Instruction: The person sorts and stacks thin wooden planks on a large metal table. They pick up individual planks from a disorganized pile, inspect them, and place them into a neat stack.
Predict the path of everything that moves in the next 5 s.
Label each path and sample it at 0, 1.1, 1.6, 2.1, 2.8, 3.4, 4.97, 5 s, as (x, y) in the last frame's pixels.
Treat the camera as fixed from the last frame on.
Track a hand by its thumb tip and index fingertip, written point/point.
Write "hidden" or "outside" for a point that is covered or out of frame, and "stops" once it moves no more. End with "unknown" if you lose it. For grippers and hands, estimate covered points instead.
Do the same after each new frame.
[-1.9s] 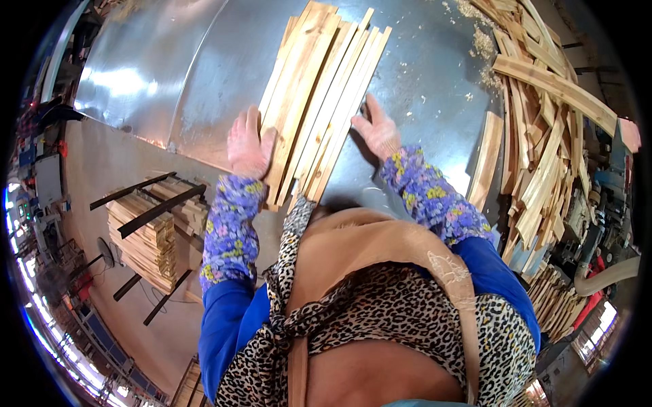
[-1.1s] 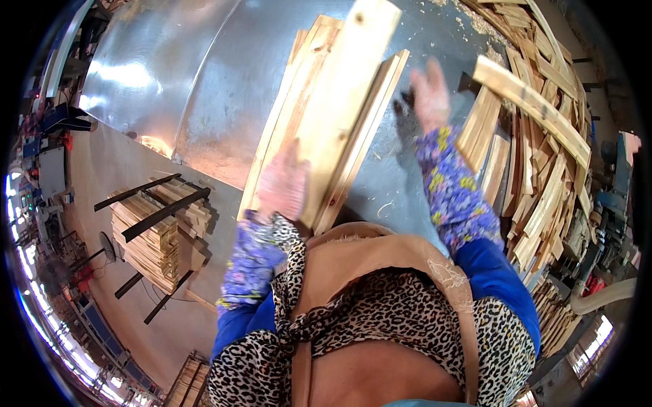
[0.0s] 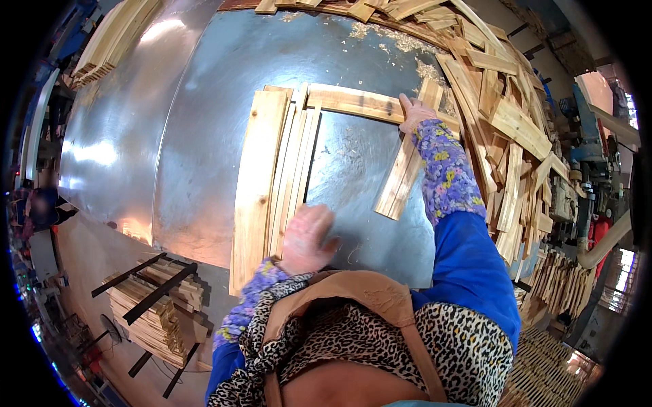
bundle of wooden planks: (288, 173) (266, 191) (272, 188) stops
knotty wooden plank: (372, 106) (327, 195) (327, 195) (327, 195) (327, 195) (341, 199) (322, 204) (317, 204)
tan wooden plank: (407, 158) (407, 158) (427, 203) (344, 183) (373, 187) (391, 188) (349, 173) (349, 172)
pair of pale planks: hidden (512, 143) (512, 143) (485, 154) (393, 193) (412, 209) (360, 185) (360, 184)
left hand: (330, 234)/(332, 218) (240, 238)/(225, 218) (390, 228)/(378, 212) (350, 229)/(341, 223) (386, 238)/(362, 210) (348, 237)/(322, 213) (320, 255)/(304, 230) (311, 258)/(293, 232)
right hand: (406, 124)/(404, 96) (307, 238)/(312, 208) (439, 207)/(427, 203) (448, 155)/(449, 150) (375, 196)/(383, 181) (410, 196)/(383, 188) (350, 182)/(356, 165) (350, 182)/(356, 165)

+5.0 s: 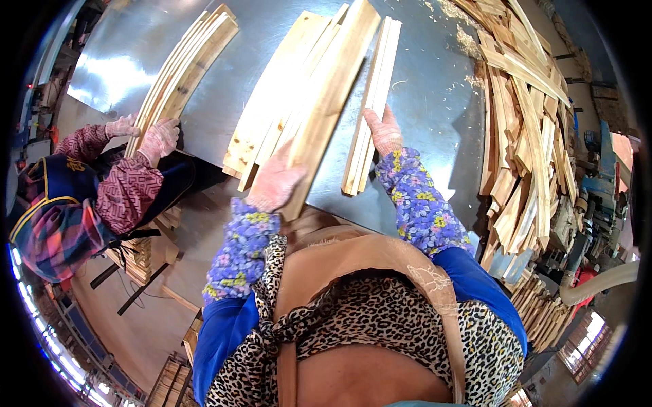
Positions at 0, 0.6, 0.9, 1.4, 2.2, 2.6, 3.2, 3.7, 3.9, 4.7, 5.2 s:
bundle of wooden planks: (280, 97) (291, 106) (293, 113) (294, 101) (299, 92) (304, 84) (313, 86) stops
knotty wooden plank: (328, 110) (265, 104) (266, 110) hidden hidden hidden hidden hidden hidden hidden hidden
tan wooden plank: (366, 107) (314, 108) hidden hidden hidden hidden hidden hidden hidden hidden hidden
pair of pale planks: (377, 105) (327, 110) (342, 118) (341, 112) (337, 110) hidden hidden hidden hidden hidden hidden
yellowish wooden planks: hidden hidden hidden hidden hidden (525, 135) (473, 113) (420, 74) (444, 60) (438, 106) (415, 110)
light wooden plank: hidden hidden hidden hidden hidden hidden (526, 120) (492, 66) (467, 97) (533, 80) hidden
long reddish planks: hidden hidden hidden hidden hidden (508, 17) (508, 17) (508, 17) (508, 17) (464, 49) (466, 88)
left hand: (305, 165)/(293, 139) (245, 117)/(240, 109) (246, 114)/(243, 104) (299, 130)/(286, 109) (225, 114)/(229, 103) (268, 103)/(257, 86) (441, 118)/(437, 114) (376, 108)/(368, 101) (393, 108)/(379, 98) (390, 170)/(391, 135) (352, 195)/(361, 153)
right hand: (365, 110)/(375, 100) (318, 121)/(334, 106) (341, 124)/(341, 119) (340, 139)/(337, 129) (319, 161)/(316, 157) (501, 140)/(520, 130) (462, 131)/(460, 124) (473, 55)/(465, 55) (429, 117)/(424, 114) (469, 70)/(473, 57) (454, 121)/(440, 115)

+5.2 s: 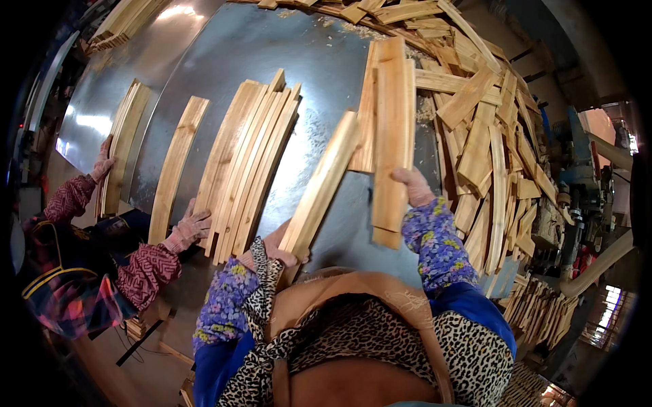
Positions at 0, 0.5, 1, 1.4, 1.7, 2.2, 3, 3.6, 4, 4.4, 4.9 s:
bundle of wooden planks: (244, 168) (244, 168) (244, 168) (244, 168) (244, 168) (271, 170) (267, 150) (244, 166) stops
yellowish wooden planks: (319, 188) (198, 176) (168, 164) (171, 154) (188, 147) (188, 147) (188, 147) (188, 147) (188, 147) (188, 147) (178, 140)
long reddish planks: (392, 140) (299, 184) (298, 176) (298, 176) (298, 176) (294, 178) hidden hidden hidden hidden hidden
orange-tinted plank: (365, 112) (365, 112) (365, 112) (360, 113) (344, 151) (316, 163) (311, 149) (307, 161) (305, 163) (387, 150) (479, 125)
reddish wooden plank: hidden hidden hidden hidden hidden (452, 102) (452, 102) (362, 106) (354, 155) (332, 175) (287, 151)
left hand: (295, 262)/(306, 218) (199, 191)/(206, 160) (166, 174)/(174, 146) (159, 178)/(164, 161) (208, 171)/(199, 158) (242, 175)/(233, 162) (276, 197)/(267, 168) (306, 221)/(313, 208) (286, 207)/(305, 204) (369, 143)/(374, 138) (170, 135)/(167, 126)
right hand: (393, 172)/(382, 166) (312, 181)/(296, 189) (317, 154)/(333, 141) (354, 162)/(381, 143) (335, 201)/(362, 181) (309, 192)/(301, 201) (356, 139)/(357, 127) (377, 136)/(386, 138) (356, 187)/(364, 188) (323, 195)/(333, 195) (365, 151)/(378, 150)

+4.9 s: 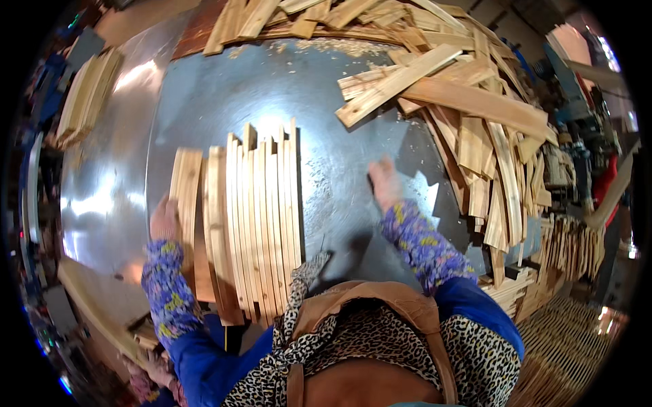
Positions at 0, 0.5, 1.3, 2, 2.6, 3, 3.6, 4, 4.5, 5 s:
yellowish wooden planks: (184, 209) (221, 246) stops
orange-tinted plank: (474, 105) (472, 138) (456, 130) (377, 226) (324, 215) (276, 227) (249, 244) stops
long knotty pale plank: (397, 84) (397, 84) (375, 148) (364, 184) (329, 193) (290, 192) (282, 203) stops
knotty yellow plank: hidden (507, 119) (507, 119) (507, 119) (507, 119) (507, 119) (500, 110) (435, 127) (372, 189) (301, 212)
pale wooden plank: hidden hidden hidden hidden hidden (482, 110) (463, 121) (400, 140) (379, 221) (317, 221)
left hand: (175, 204)/(168, 194) (287, 121)/(278, 97) (381, 172)/(363, 168) (366, 219)/(360, 205) (330, 259)/(312, 245) (276, 269)/(255, 258) (476, 142)/(449, 106) (414, 207)/(386, 176) (342, 255)/(330, 252) (301, 278)/(282, 267)
right hand: (370, 163)/(382, 157) (425, 96)/(418, 101) (414, 202)/(418, 193) (369, 227)/(367, 216) (318, 281)/(317, 268) (450, 174)/(455, 155) (482, 114)/(486, 118) (406, 178)/(429, 160) (401, 272)/(414, 254) (306, 238)/(323, 213)

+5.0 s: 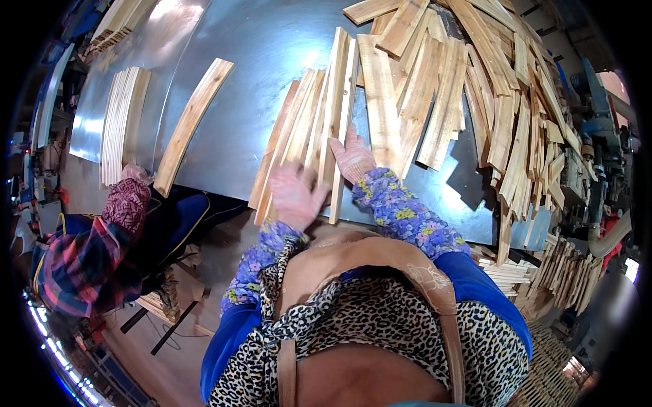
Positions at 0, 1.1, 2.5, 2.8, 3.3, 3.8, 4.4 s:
knotty yellow plank: (332, 112) (232, 95) hidden hidden hidden hidden hidden
small bunch of planks: (382, 102) (382, 102) (167, 103) (161, 110) (169, 116) (169, 116) hidden
grained wooden plank: (404, 22) (414, 2) (312, 45) (318, 49) (295, 91) (245, 107) (245, 107)
pale wooden plank: hidden hidden hidden hidden hidden (382, 109) (307, 105)
left hand: (318, 182)/(300, 170) (277, 140)/(276, 122) (175, 178)/(193, 162) (168, 178)/(186, 164) (186, 178)/(180, 177) (214, 159)/(201, 151) (301, 136)/(290, 134)
right hand: (331, 142)/(350, 126) (373, 40)/(397, 28) (269, 177)/(265, 153) (341, 59)/(334, 33) (295, 93)/(299, 90) (363, 138)/(385, 111) (377, 87)/(409, 77)

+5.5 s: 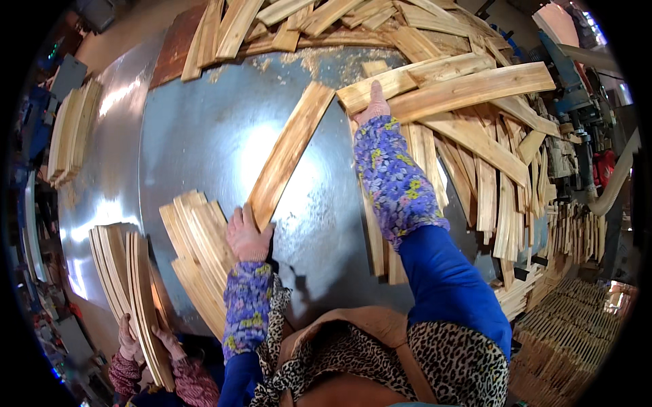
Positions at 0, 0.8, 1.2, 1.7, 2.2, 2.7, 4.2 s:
brown-streaked plank: (288, 158) (316, 202) (239, 251) (187, 267) (187, 267) (187, 267) hidden
long tan plank: (469, 92) (413, 110) (378, 117) (320, 194) (326, 249) (315, 248) (276, 213)
pale pinkish plank: hidden (480, 108) (480, 108) (381, 179) (368, 219) (335, 264) (283, 235)
orange-brown plank: hidden (499, 99) (499, 99) (499, 99) (499, 99) (499, 99) (349, 86)
left hand: (272, 227)/(245, 208) (315, 220)/(306, 215) (264, 281)/(237, 265) (328, 238)/(299, 204) (331, 250)/(311, 227) (323, 242)/(309, 230) (289, 253)/(275, 241)
right hand: (376, 85)/(366, 90) (368, 190)/(365, 182) (370, 117)/(367, 123) (410, 186)/(416, 155) (397, 215)/(400, 191) (347, 286)/(349, 258) (343, 107)/(372, 93)

